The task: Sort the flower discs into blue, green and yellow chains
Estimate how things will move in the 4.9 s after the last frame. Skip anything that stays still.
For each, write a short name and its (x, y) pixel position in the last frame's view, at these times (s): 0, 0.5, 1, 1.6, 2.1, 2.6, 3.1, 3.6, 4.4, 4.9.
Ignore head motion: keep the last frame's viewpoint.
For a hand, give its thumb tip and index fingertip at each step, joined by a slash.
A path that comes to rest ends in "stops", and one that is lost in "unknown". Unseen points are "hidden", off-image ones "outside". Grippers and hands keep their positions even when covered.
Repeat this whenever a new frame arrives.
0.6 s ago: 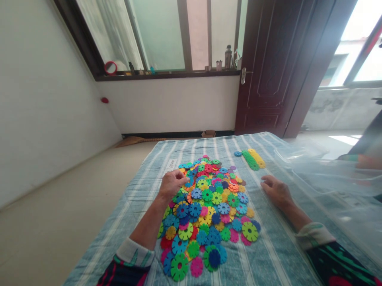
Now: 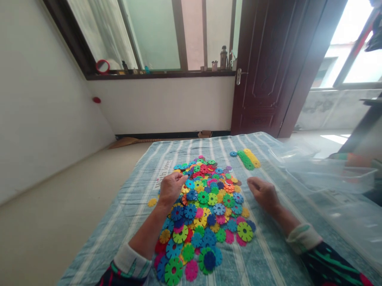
yellow flower disc: (184, 178) (201, 180) (222, 193) (251, 167) (243, 171) (223, 191) (220, 186) (251, 165) (257, 162) (259, 165)
left hand: (187, 176)/(185, 181) (202, 178)/(200, 183) (219, 188)/(218, 187) (214, 186)/(212, 185) (215, 189)/(214, 190) (221, 192)/(221, 199) (220, 190)/(218, 195) (219, 190)/(218, 197) (217, 193)/(216, 200) (197, 178)/(196, 183)
right hand: (250, 183)/(246, 184) (223, 198)/(222, 198) (223, 194)/(222, 195) (251, 168)/(254, 170) (245, 170)/(245, 171) (223, 190)/(221, 190) (222, 186)/(223, 189) (254, 166)/(252, 167) (261, 163)/(260, 160) (259, 167)/(261, 163)

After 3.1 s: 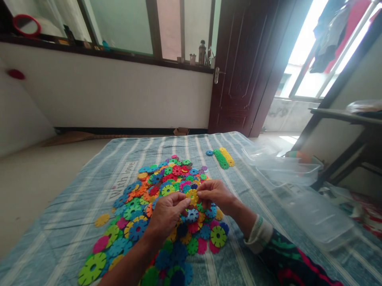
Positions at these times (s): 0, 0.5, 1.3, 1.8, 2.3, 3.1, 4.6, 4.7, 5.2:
yellow flower disc: (192, 196) (226, 168) (232, 164) (233, 167) (232, 166) (232, 166) (232, 166) (232, 166) hidden
yellow flower disc: hidden hidden hidden hidden hidden hidden (193, 195) (205, 180) (234, 164)
left hand: (193, 199)/(191, 204) (192, 199)/(191, 206) (190, 201)/(189, 210) (165, 188)/(165, 193) (148, 198)/(148, 204) (173, 240)/(178, 230) (185, 198)/(184, 203) stops
right hand: (196, 194)/(197, 196) (229, 168)/(227, 169) (235, 164)/(235, 161) (234, 168)/(235, 164) (235, 174)/(235, 170) (232, 177)/(230, 175) (198, 190)/(197, 194) (209, 178)/(208, 181) (237, 164)/(235, 164)

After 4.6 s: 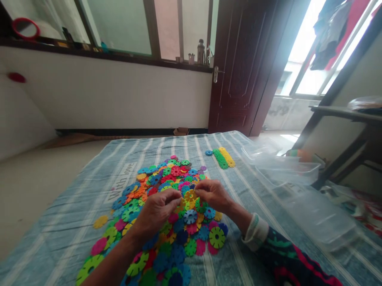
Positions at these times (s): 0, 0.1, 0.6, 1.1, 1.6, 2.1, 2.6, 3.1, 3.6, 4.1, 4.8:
yellow flower disc: (190, 196) (203, 181) (233, 164) (232, 164) (231, 164) (232, 164) (232, 164) hidden hidden hidden hidden
yellow flower disc: (180, 201) (178, 201) (178, 200) (179, 200) (180, 199) (182, 194) (196, 178) (234, 165) (232, 165) (232, 164) (232, 171)
left hand: (183, 200)/(182, 204) (181, 198)/(180, 203) (181, 199)/(180, 203) (181, 199)/(181, 203) (182, 200)/(181, 203) (182, 195)/(181, 193) (184, 193)/(180, 189) (185, 196)/(182, 192) (186, 197)/(183, 194) (187, 196)/(184, 195) (162, 202)/(162, 199)
right hand: (196, 191)/(195, 195) (208, 179)/(207, 182) (237, 163)/(234, 164) (234, 165)/(234, 162) (232, 166)/(233, 161) (193, 190)/(195, 190) (200, 177)/(202, 180) (237, 165)/(235, 168) (234, 166)/(235, 163) (232, 167)/(234, 161) (227, 172)/(226, 169)

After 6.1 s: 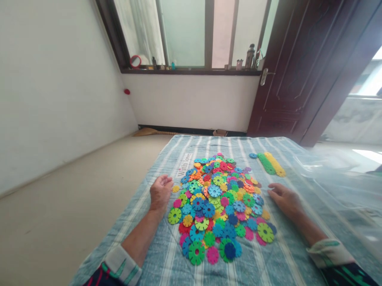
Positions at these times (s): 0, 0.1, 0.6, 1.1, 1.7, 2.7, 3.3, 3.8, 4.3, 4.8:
left hand: (174, 181)/(169, 176) (174, 182)/(170, 176) (176, 183)/(172, 177) (176, 183)/(172, 177) (176, 182)/(173, 177) (179, 183)/(175, 176) (183, 184)/(180, 178) (185, 186)/(184, 180) stops
right hand: (269, 191)/(268, 188) (269, 191)/(268, 188) (269, 191)/(268, 188) (269, 190)/(268, 188) (269, 190)/(268, 187) (239, 194)/(235, 190) (229, 202)/(226, 195) (219, 221)/(214, 208) (222, 189)/(221, 185) (215, 201)/(212, 192)

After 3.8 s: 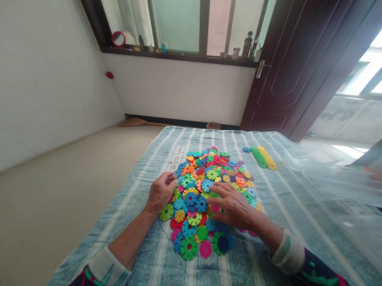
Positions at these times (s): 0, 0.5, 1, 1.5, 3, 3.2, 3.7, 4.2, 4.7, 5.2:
left hand: (177, 181)/(175, 175) (179, 181)/(177, 175) (179, 182)/(178, 176) (179, 182)/(178, 176) (179, 182)/(178, 177) (177, 183)/(178, 176) (176, 182)/(179, 182) stops
right hand: (211, 216)/(207, 203) (216, 183)/(214, 179) (208, 196)/(205, 187) (203, 197)/(202, 190) (209, 182)/(208, 188) (210, 181)/(208, 187) stops

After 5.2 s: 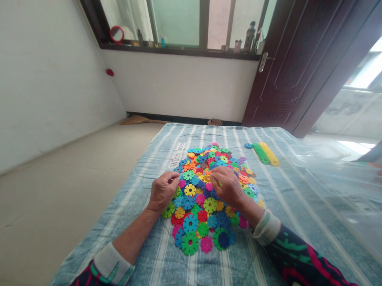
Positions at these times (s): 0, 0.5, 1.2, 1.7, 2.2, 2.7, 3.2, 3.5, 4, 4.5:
yellow flower disc: (208, 175) (209, 175) (209, 176) (215, 172) (239, 157) (273, 167) (272, 166) (273, 166) (276, 161) (276, 160)
right hand: (212, 177)/(210, 183) (213, 176)/(211, 182) (215, 176)/(211, 181) (216, 173)/(213, 178) (243, 156)/(238, 160) (277, 164)/(275, 171) (274, 164)/(273, 167) (275, 167)/(274, 169) (281, 161)/(277, 161) (277, 160)/(277, 158)

